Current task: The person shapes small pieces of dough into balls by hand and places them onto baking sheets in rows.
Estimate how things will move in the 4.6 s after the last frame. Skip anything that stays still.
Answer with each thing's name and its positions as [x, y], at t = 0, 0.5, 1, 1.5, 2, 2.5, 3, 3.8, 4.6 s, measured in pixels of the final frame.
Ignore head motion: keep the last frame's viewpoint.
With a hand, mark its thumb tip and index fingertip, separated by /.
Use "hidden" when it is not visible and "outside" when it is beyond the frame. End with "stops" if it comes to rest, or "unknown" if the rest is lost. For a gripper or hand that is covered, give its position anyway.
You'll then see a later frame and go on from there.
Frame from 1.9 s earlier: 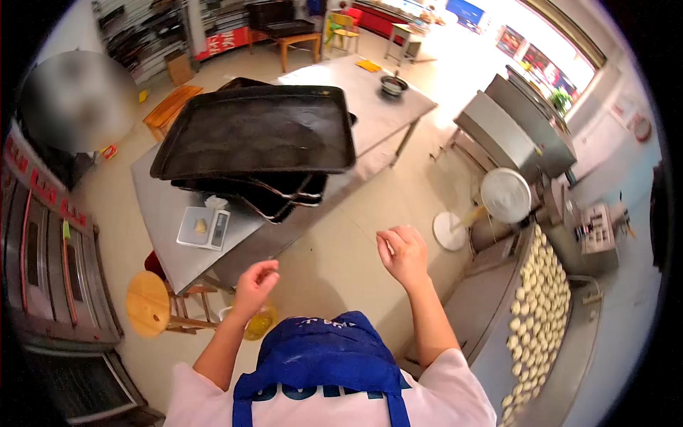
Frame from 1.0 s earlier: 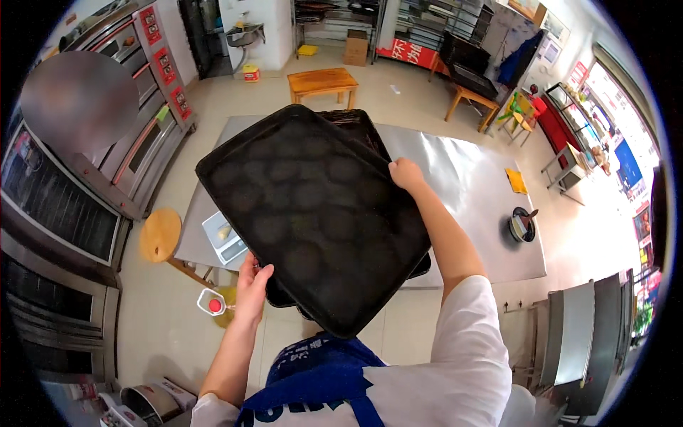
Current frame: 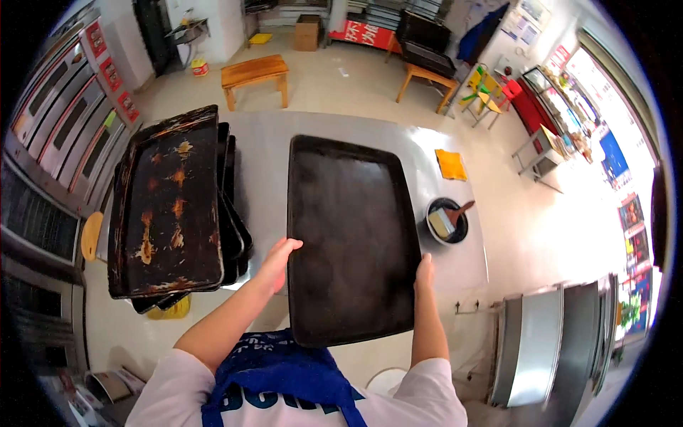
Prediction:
black baking tray: [352, 237] [347, 227] [460, 75] stops
stained baking tray: [168, 203] [168, 203] [180, 207] [199, 214] [246, 231] [88, 332] [45, 282] [80, 314] [55, 303]
left hand: [300, 242]/[305, 239] [300, 237]/[301, 244] [123, 209]/[118, 203] [127, 220]/[129, 212] [163, 169]/[180, 158] [137, 158]/[159, 196] [37, 264]/[53, 307] [96, 334]/[121, 376] [86, 131]/[46, 156]
right hand: [426, 253]/[420, 257] [412, 243]/[416, 245] [257, 203]/[260, 198] [226, 201]/[235, 205] [228, 308]/[256, 318] unknown

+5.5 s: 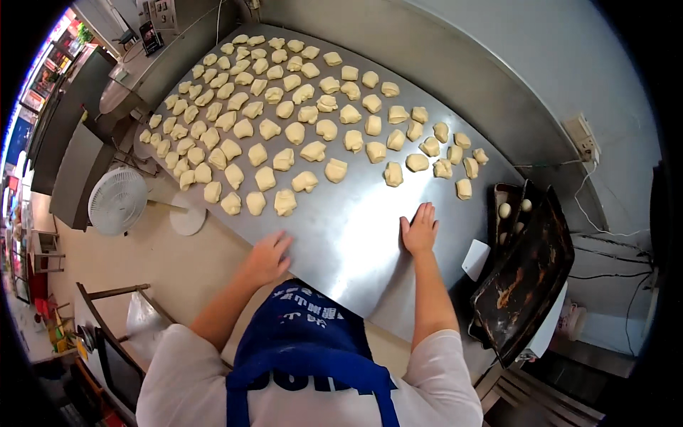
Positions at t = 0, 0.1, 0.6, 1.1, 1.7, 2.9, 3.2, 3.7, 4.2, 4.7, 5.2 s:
dough piece: [285, 202] [285, 202] [295, 215] [306, 229] hidden hidden hidden [349, 237] [337, 229] [333, 223] [335, 222]
dough piece: [463, 189] [463, 189] [457, 204] [450, 220] hidden hidden hidden hidden [392, 240] [399, 236] [398, 237]
left hand: [287, 261]/[288, 237] [283, 228]/[273, 203] [288, 213]/[287, 205] [307, 242]/[303, 225] [324, 232]/[316, 229] [347, 227]/[341, 222] [353, 245]/[345, 245] [357, 245]/[349, 241] [344, 234]/[338, 231] [338, 226]/[336, 223] [343, 231]/[343, 217]
right hand: [401, 219]/[425, 203] [395, 212]/[418, 195] [447, 178]/[452, 171] [441, 213]/[447, 203] [418, 264]/[423, 258] [391, 249]/[397, 247] [376, 265]/[386, 265] [371, 257]/[383, 256] [379, 244]/[389, 239] [386, 238]/[395, 234] [387, 245]/[395, 230]

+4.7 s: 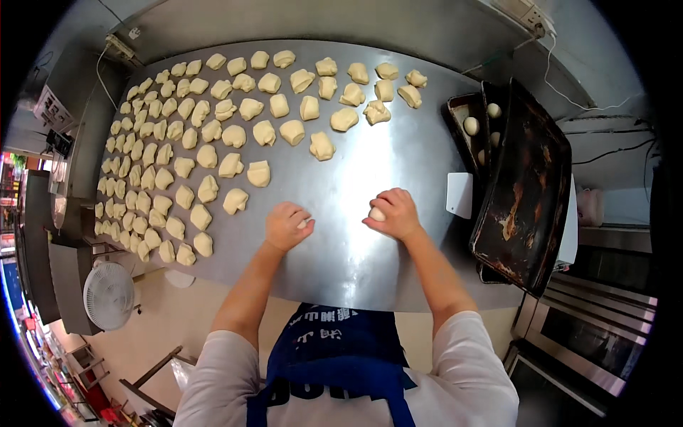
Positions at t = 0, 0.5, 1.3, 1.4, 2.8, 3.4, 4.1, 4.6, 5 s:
dough piece: [303, 223] [303, 223] hidden hidden [297, 236] [287, 232] hidden hidden hidden
left hand: [311, 223]/[306, 222] [317, 227]/[311, 214] [323, 233]/[320, 222] [312, 227]/[307, 218] [301, 242]/[303, 228] [308, 240]/[298, 228] [324, 253]/[312, 246] [314, 233]/[308, 224] [310, 238]/[304, 233]
right hand: [365, 218]/[373, 212] [371, 223]/[373, 206] [373, 234]/[377, 233] [390, 229]/[393, 225] [391, 228]/[398, 216] [387, 242]/[391, 242] [353, 252]/[358, 247] [346, 237]/[354, 229] [344, 240]/[354, 235]

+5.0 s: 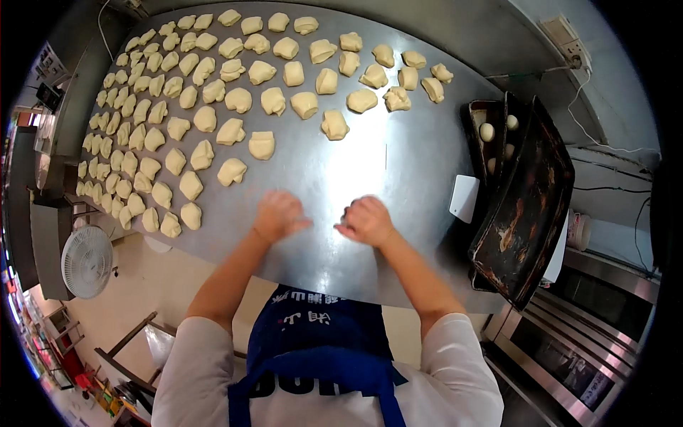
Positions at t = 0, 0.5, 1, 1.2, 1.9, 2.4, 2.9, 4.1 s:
dough piece: hidden [273, 207] [315, 271] [358, 263] [501, 206] [507, 207] stops
dough piece: hidden [377, 207] [491, 255] [478, 234] [487, 238] stops
dough piece: [334, 125] [334, 125] [334, 125] [334, 125] [334, 125] [334, 125] [334, 125] [274, 217]
left hand: [303, 218]/[298, 213] [285, 217]/[279, 199] [317, 263]/[320, 256] [359, 259]/[361, 247] [492, 213]/[508, 195] [299, 205]/[296, 187] [306, 211]/[306, 193] [276, 226]/[274, 204]
right hand: [340, 225]/[352, 222] [374, 214]/[372, 197] [482, 253]/[504, 236] [470, 237]/[482, 222] [490, 292]/[511, 278] [435, 105]/[442, 89] [421, 96]/[421, 90] [385, 246]/[386, 226]

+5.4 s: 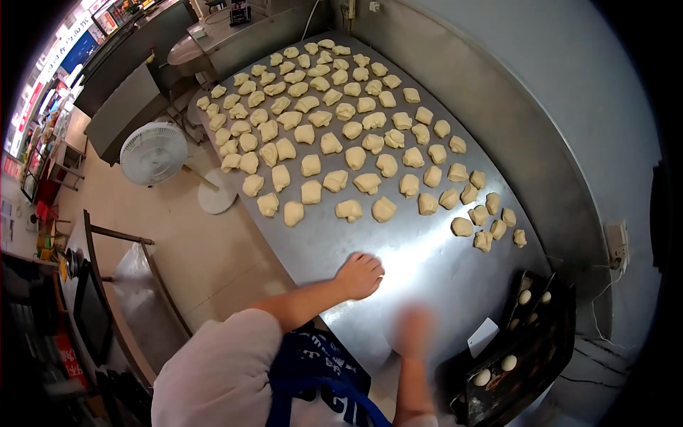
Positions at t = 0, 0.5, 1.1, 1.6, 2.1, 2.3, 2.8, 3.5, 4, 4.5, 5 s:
dough piece: hidden hidden [370, 266] [368, 266] [367, 266] [380, 287] [374, 277] [364, 263] [365, 262] [362, 263] hidden
left hand: [381, 279]/[377, 276] [394, 288]/[389, 278] [375, 272]/[372, 266] [375, 280]/[374, 271] [372, 274]/[365, 271] [382, 291]/[375, 286] [383, 275]/[391, 264] [370, 273]/[367, 263] [370, 270]/[369, 261] [367, 270]/[369, 255] [349, 319]/[354, 304]
right hand: [410, 311]/[414, 309] [407, 304]/[412, 303] [417, 303]/[423, 299] [412, 303]/[417, 302] [411, 299]/[416, 297] [398, 293]/[401, 294] [427, 288]/[434, 281] [419, 316]/[426, 316] [415, 309]/[422, 305] [414, 298]/[429, 285] [379, 341]/[387, 344]

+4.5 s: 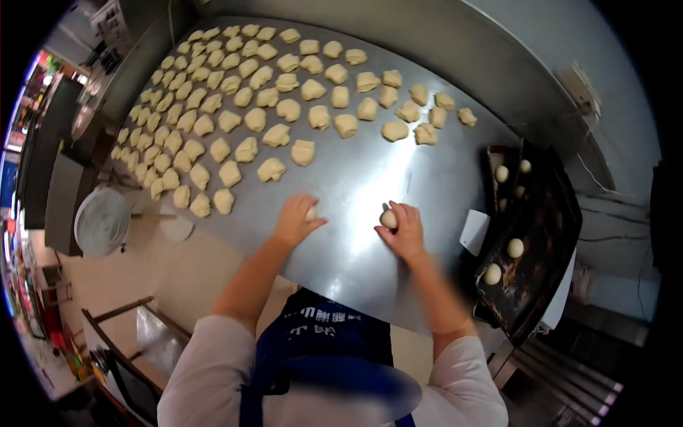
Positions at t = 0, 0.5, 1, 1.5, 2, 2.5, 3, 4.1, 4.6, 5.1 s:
dough piece: [311, 213] hidden hidden hidden [312, 215] hidden hidden [293, 225] [304, 218] hidden
dough piece: [390, 219] hidden hidden hidden [376, 201] hidden hidden [399, 227] [389, 229] hidden
left hand: [322, 218]/[315, 202] [327, 274]/[323, 257] [322, 247]/[316, 238] [328, 242]/[323, 233] [317, 222]/[317, 205] [337, 242]/[330, 225] [336, 233]/[326, 228] [302, 235]/[298, 218] [315, 221]/[307, 215] [310, 217]/[302, 214]
right hand: [381, 224]/[390, 205] [366, 283]/[375, 282] [363, 257]/[378, 255] [350, 237]/[359, 237] [368, 209]/[379, 191] [354, 240]/[364, 241] [357, 234]/[365, 234] [386, 236]/[395, 220] [383, 232]/[390, 229] [384, 225]/[387, 224]

